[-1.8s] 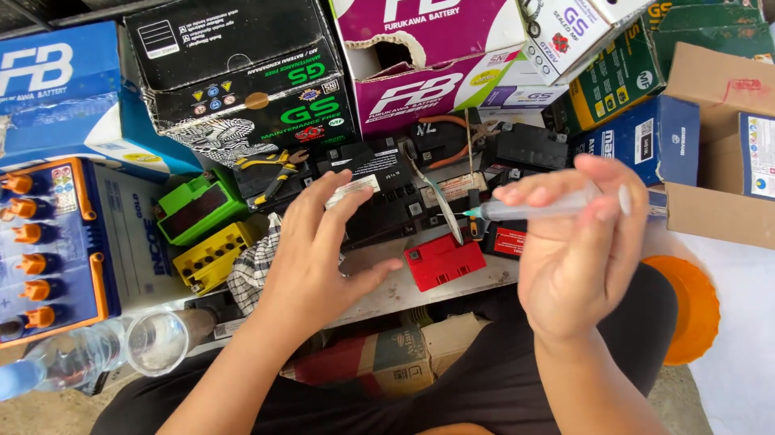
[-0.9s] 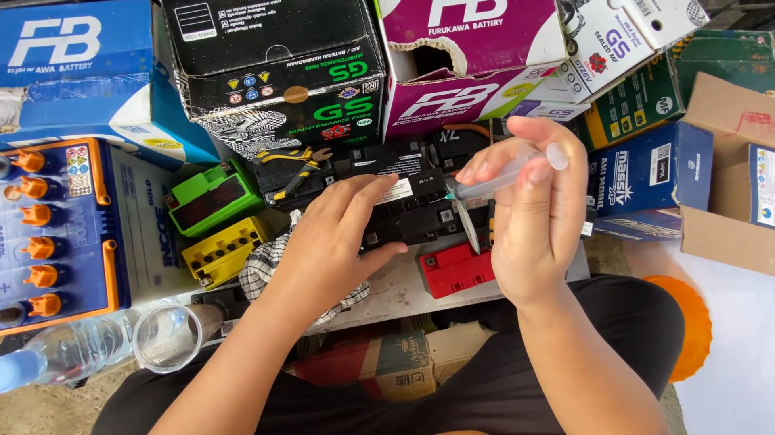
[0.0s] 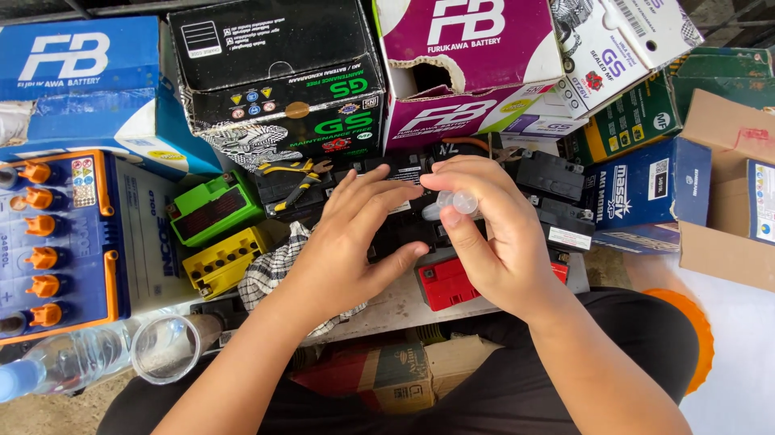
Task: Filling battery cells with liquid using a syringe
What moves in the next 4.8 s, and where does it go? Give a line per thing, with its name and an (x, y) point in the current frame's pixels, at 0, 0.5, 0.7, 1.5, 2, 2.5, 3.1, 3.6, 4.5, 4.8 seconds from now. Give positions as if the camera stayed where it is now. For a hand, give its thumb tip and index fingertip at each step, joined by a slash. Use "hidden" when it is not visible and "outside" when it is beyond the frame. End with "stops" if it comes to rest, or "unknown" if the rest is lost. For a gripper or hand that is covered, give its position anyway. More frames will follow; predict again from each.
clear plastic syringe with green needle hub: (448, 207) (432, 217) (421, 214) (415, 199) (417, 187) (419, 196) (416, 191) (412, 185) stops
left hand: (423, 251)/(417, 194) (418, 236)/(428, 208) (411, 238)/(428, 208) (418, 226)/(422, 197) (418, 222)/(427, 193) (416, 225)/(428, 196) (419, 224)/(424, 195) stops
right hand: (443, 212)/(426, 182) (421, 228)/(406, 190) (416, 228)/(393, 181) (410, 213)/(396, 186) (416, 195)/(398, 171) (414, 211)/(398, 181) (417, 197)/(398, 176) (410, 192)/(396, 175) (405, 190)/(395, 169) (404, 187)/(395, 168)

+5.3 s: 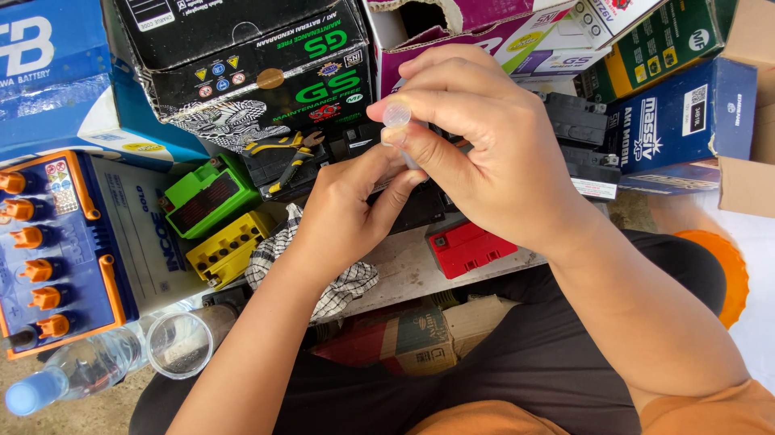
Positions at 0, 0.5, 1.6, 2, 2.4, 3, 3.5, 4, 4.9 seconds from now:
right hand: (391, 136)/(378, 115) (389, 135)/(378, 113) (388, 127)/(380, 105) (387, 127)/(379, 104) (389, 128)/(381, 105) (391, 127)/(382, 105) (394, 123)/(390, 105) (415, 117)/(399, 96) (408, 121)/(396, 99)

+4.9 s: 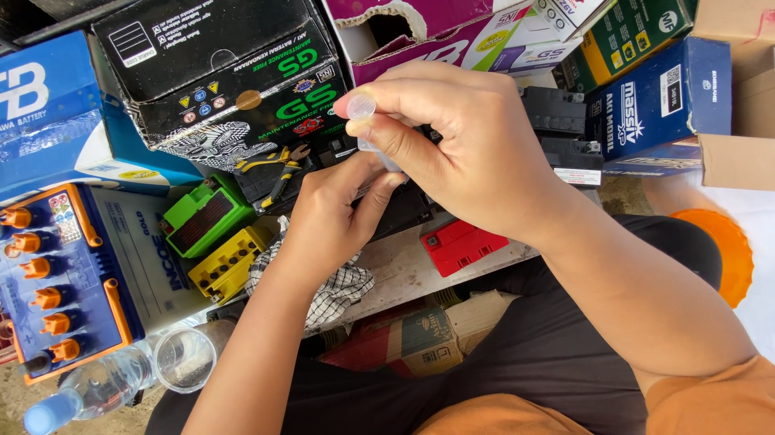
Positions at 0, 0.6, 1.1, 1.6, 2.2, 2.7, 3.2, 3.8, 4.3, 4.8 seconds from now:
clear plastic syringe with green needle hub: (371, 140) (354, 138) (351, 137) (347, 141) (335, 139) (337, 136) (336, 136) (343, 161) (334, 169) (333, 159)
left hand: (396, 183)/(398, 167) (392, 182)/(390, 174) (389, 183)/(390, 169) (388, 186)/(385, 179) (383, 187)/(382, 175) (384, 185)/(378, 181) (385, 188)/(381, 182) (382, 191)/(378, 185) (380, 194)/(374, 190) (382, 191)/(381, 186)
right hand: (365, 126)/(351, 107) (346, 127)/(336, 113) (344, 128)/(334, 107) (336, 131)/(324, 119) (326, 146)/(315, 124) (329, 136)/(319, 120) (324, 136)/(316, 122) (350, 173)/(331, 152) (347, 173)/(331, 156) (339, 168)/(325, 146)

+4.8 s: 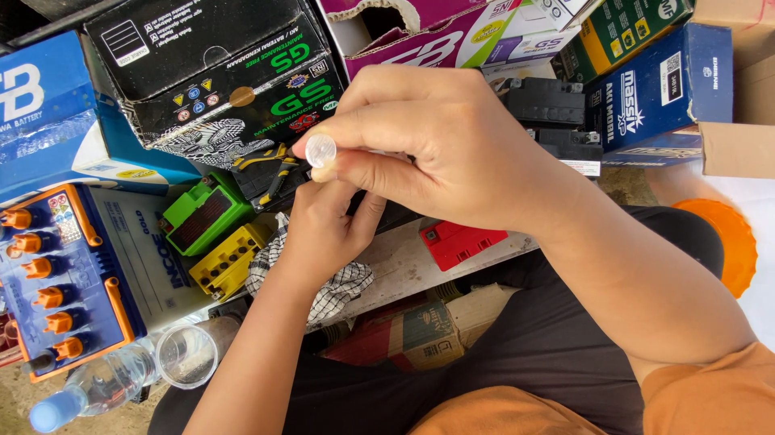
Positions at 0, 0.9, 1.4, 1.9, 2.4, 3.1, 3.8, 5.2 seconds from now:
clear plastic syringe with green needle hub: (325, 157) (387, 136) (391, 146) (394, 145) (393, 145) (391, 145) (373, 156) (361, 229)
left hand: (377, 189)/(375, 184) (388, 179)/(402, 161) (392, 184)/(402, 159) (395, 187)/(406, 164) (394, 186)/(405, 164) (393, 186)/(400, 164) (389, 190)/(389, 172) (384, 203)/(401, 166)
right hand: (329, 166)/(313, 144) (375, 109)/(364, 83) (381, 128)/(371, 106) (388, 124)/(380, 104) (384, 123)/(376, 104) (377, 120)/(369, 105) (366, 168)/(355, 145) (361, 304)/(358, 183)

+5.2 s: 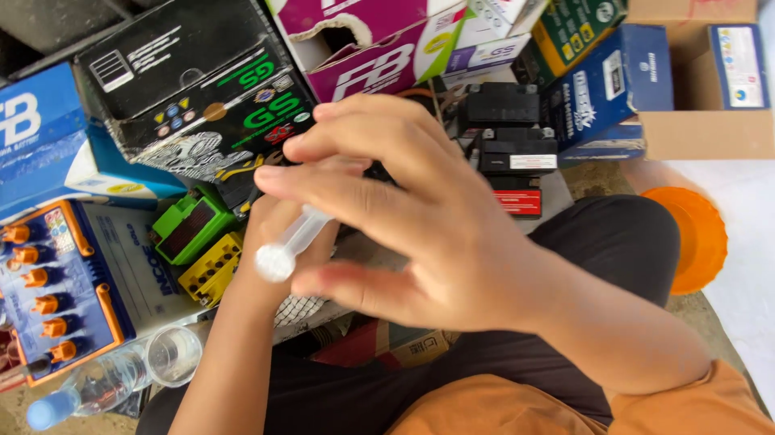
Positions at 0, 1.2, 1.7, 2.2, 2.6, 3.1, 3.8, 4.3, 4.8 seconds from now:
clear plastic syringe with green needle hub: (309, 225) (718, 278) (663, 243) (663, 245) (660, 245) (656, 245) (656, 246) (660, 245) (665, 244)
left hand: (344, 203)/(357, 168) (641, 254)/(683, 243) (650, 233)/(650, 226) (661, 245)/(661, 234) (657, 252)/(656, 238) (657, 255)/(658, 242) stops
right hand: (292, 286)/(274, 180) (705, 326)/(690, 262) (637, 248)/(654, 232) (647, 244)/(651, 233) (644, 245)/(647, 235) (640, 243)/(644, 236) (638, 246)/(643, 237) (639, 250)/(650, 234) (655, 250)/(653, 233)

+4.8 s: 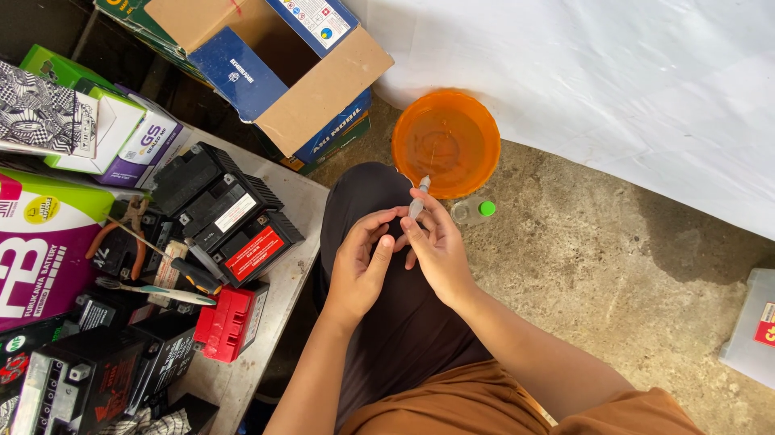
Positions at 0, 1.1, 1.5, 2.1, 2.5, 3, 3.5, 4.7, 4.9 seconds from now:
clear plastic syringe with green needle hub: (419, 199) (418, 199) (419, 200) (413, 201) (383, 227) (219, 337) (129, 397) (72, 424) outside
left hand: (392, 238)/(398, 217) (392, 240)/(397, 219) (391, 241)/(395, 219) (390, 241)/(395, 219) (356, 293)/(362, 272) (188, 429)/(179, 425) (129, 420)/outside (133, 422)/(51, 430) (123, 424)/(46, 432)
right hand: (406, 219)/(412, 191) (406, 222)/(408, 195) (407, 221)/(406, 200) (401, 226)/(400, 207) (390, 258)/(386, 244) (251, 359)/(232, 320) (133, 410)/(139, 374) (88, 431)/(60, 413) outside

